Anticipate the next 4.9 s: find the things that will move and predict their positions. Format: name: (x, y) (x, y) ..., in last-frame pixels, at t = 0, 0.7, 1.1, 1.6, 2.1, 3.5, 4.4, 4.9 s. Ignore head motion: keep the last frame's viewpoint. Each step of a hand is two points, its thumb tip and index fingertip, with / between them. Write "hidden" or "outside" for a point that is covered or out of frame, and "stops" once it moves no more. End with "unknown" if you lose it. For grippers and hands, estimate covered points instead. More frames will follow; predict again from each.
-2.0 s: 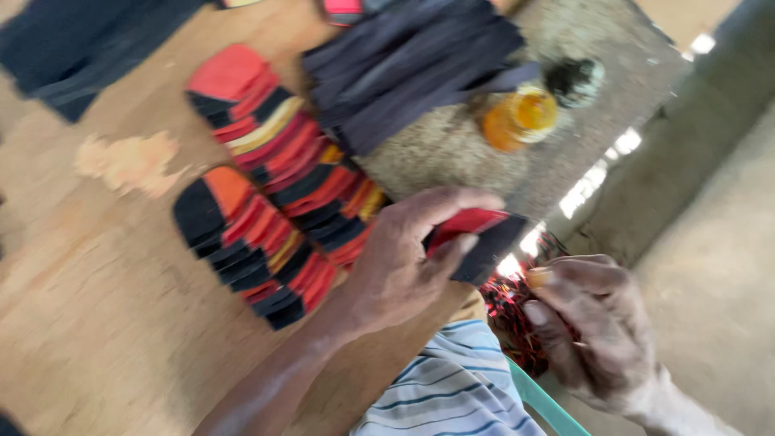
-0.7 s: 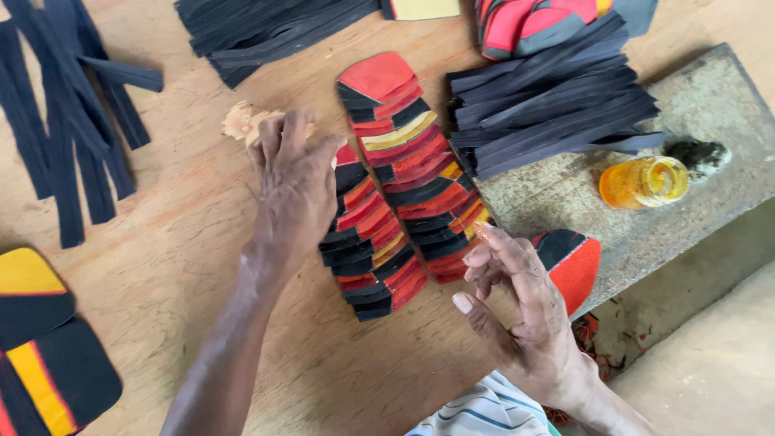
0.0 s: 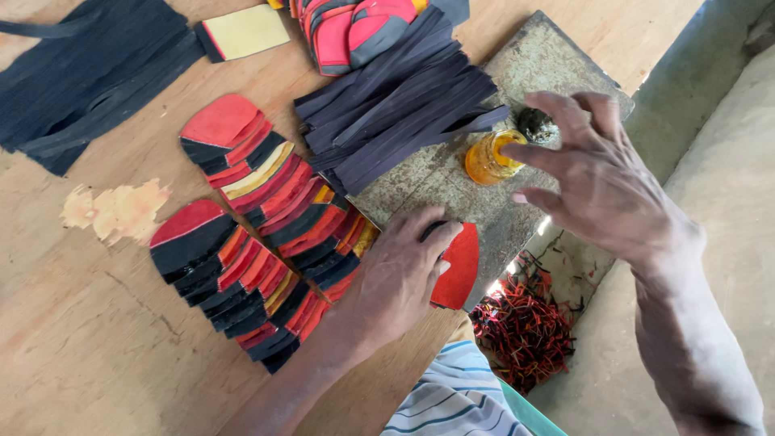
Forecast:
left hand: (445, 263)/(458, 222) (444, 268)/(457, 225) (447, 265)/(456, 221) (447, 263)/(458, 221) (445, 260)/(455, 217) (440, 261)/(451, 218) (445, 263)/(451, 220) (441, 261)/(442, 205)
right hand: (519, 203)/(507, 158) (538, 195)/(532, 168) (549, 277)/(560, 223) (496, 303)/(475, 222) (497, 324)/(472, 255) (497, 351)/(462, 310) (522, 290)/(485, 267) (511, 316)/(477, 283)

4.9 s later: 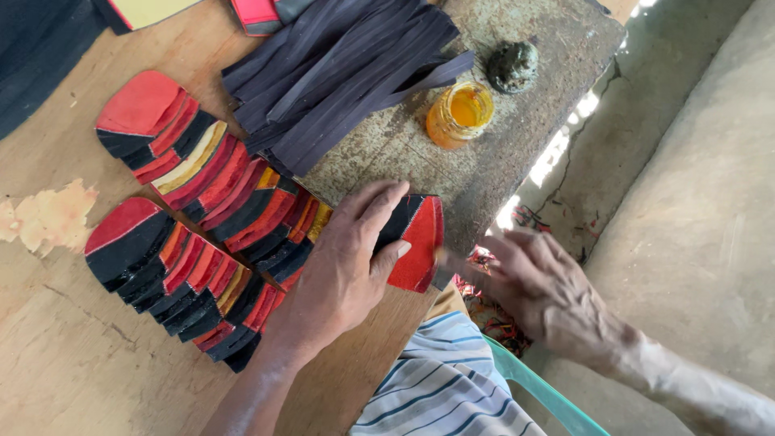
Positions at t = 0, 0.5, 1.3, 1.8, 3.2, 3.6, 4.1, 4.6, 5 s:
red and black leather piece: (413, 240) (415, 240) (263, 248) (156, 216) (129, 230) stops
left hand: (407, 245)/(402, 182) (410, 245)/(411, 197) (249, 238)/(228, 196) (145, 206)/(119, 181) (414, 255)/(417, 200) (411, 256)/(416, 201) (416, 258)/(420, 200) (417, 254)/(420, 198) (416, 251)/(418, 195)
right hand: (491, 296)/(450, 265) (472, 313)/(428, 289) (342, 320)/(318, 254) (288, 319)/(253, 253) (482, 166)/(469, 131) (508, 167)/(489, 116) (502, 275)/(488, 188) (473, 284)/(446, 195) (478, 298)/(450, 221)

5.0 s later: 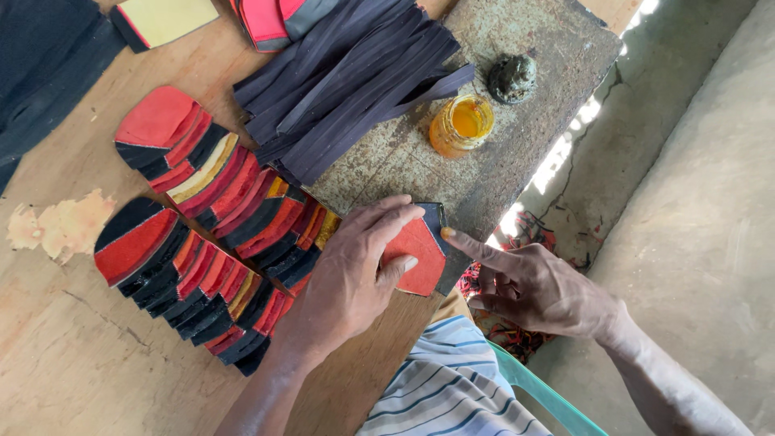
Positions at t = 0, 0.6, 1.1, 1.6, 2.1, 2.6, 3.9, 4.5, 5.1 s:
salmon and navy leather piece: (417, 248) (417, 248) (417, 248) (417, 248) (417, 248) (417, 248) (391, 254) (130, 230) (138, 211)
left hand: (412, 262)/(415, 207) (411, 261)/(411, 206) (410, 262)/(412, 208) (410, 261)/(412, 208) (409, 262)/(411, 207) (405, 264)/(409, 210) (368, 256)/(392, 197) (138, 217)/(125, 188) (146, 206)/(128, 193)
right hand: (476, 308)/(447, 231) (471, 318)/(443, 273) (473, 334)/(435, 304) (492, 281)/(457, 237) (498, 261)/(445, 229) (489, 285)/(450, 262) (446, 310)/(449, 279) (280, 314)/(247, 248) (285, 314)/(255, 245)

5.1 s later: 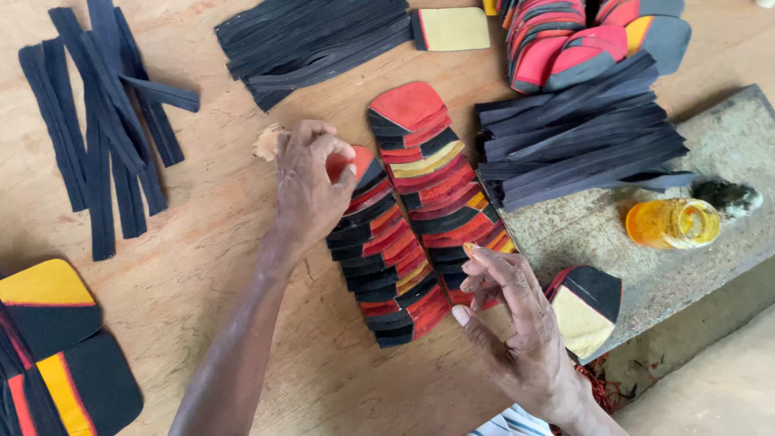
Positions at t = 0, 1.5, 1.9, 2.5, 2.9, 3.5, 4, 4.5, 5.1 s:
left hand: (349, 169)/(347, 154) (560, 315)/(597, 266) (561, 314)/(596, 266) (562, 317)/(606, 265) (565, 317)/(599, 264) (561, 314)/(597, 261) (561, 314)/(599, 260) (559, 312)/(596, 259) (560, 314)/(592, 260)
right hand: (457, 315)/(474, 247) (700, 280)/(709, 229) (758, 373)/outside (612, 373)/(613, 283) (601, 369)/(603, 284) (581, 394)/(592, 323) (594, 391)/(587, 344) (585, 404)/(559, 353) (641, 334)/(618, 281)

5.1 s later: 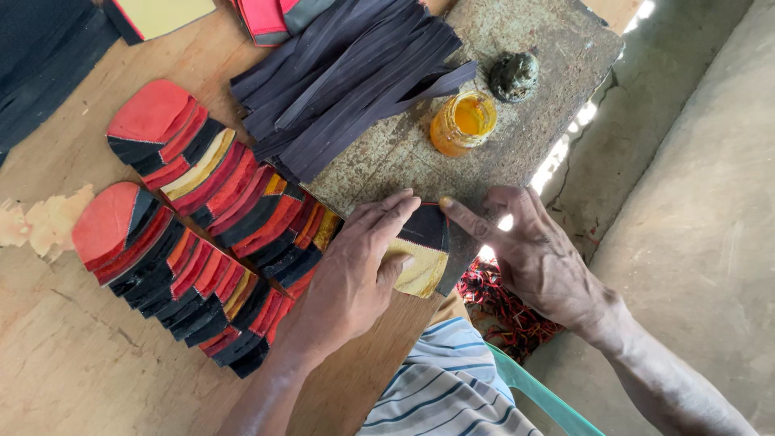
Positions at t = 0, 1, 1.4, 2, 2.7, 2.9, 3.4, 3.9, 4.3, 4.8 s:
cream and black leather piece: (420, 248) (420, 248) (420, 248) (424, 244) (386, 258) (308, 255) (136, 201) (131, 198) (89, 210) (89, 210)
left hand: (409, 260)/(413, 196) (407, 261)/(411, 195) (409, 258)/(410, 194) (409, 254)/(418, 199) (380, 250)/(388, 207) (308, 239)/(303, 207) (134, 178)/(107, 158) (129, 185)/(116, 178) (178, 198)/(180, 157) (395, 239)/(426, 209)
right hand: (500, 242)/(446, 206) (486, 298)/(450, 276) (483, 305)/(453, 275) (474, 319)/(434, 299) (437, 295)/(441, 269) (379, 285)/(369, 235) (308, 297)/(275, 241) (308, 291)/(277, 237) (356, 277)/(331, 208) (491, 192)/(474, 131)

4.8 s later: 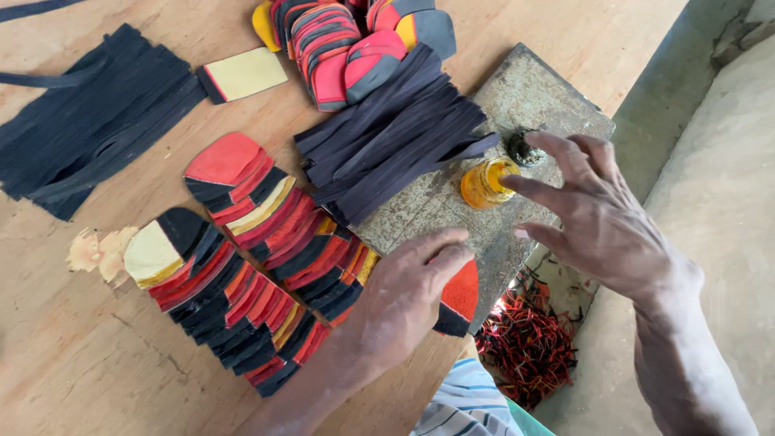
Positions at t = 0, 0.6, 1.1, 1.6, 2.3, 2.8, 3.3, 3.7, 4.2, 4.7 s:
left hand: (437, 277)/(467, 251) (444, 294)/(449, 257) (443, 293)/(450, 254) (446, 292)/(452, 252) (442, 289)/(450, 251) (441, 286)/(448, 250) (441, 303)/(449, 247) stops
right hand: (519, 239)/(505, 188) (528, 220)/(512, 179) (571, 267)/(598, 206) (499, 325)/(473, 250) (497, 342)/(472, 281) (498, 362)/(478, 301) (494, 354)/(477, 314) (491, 351)/(466, 332) (504, 282)/(465, 246) (506, 279)/(471, 250)

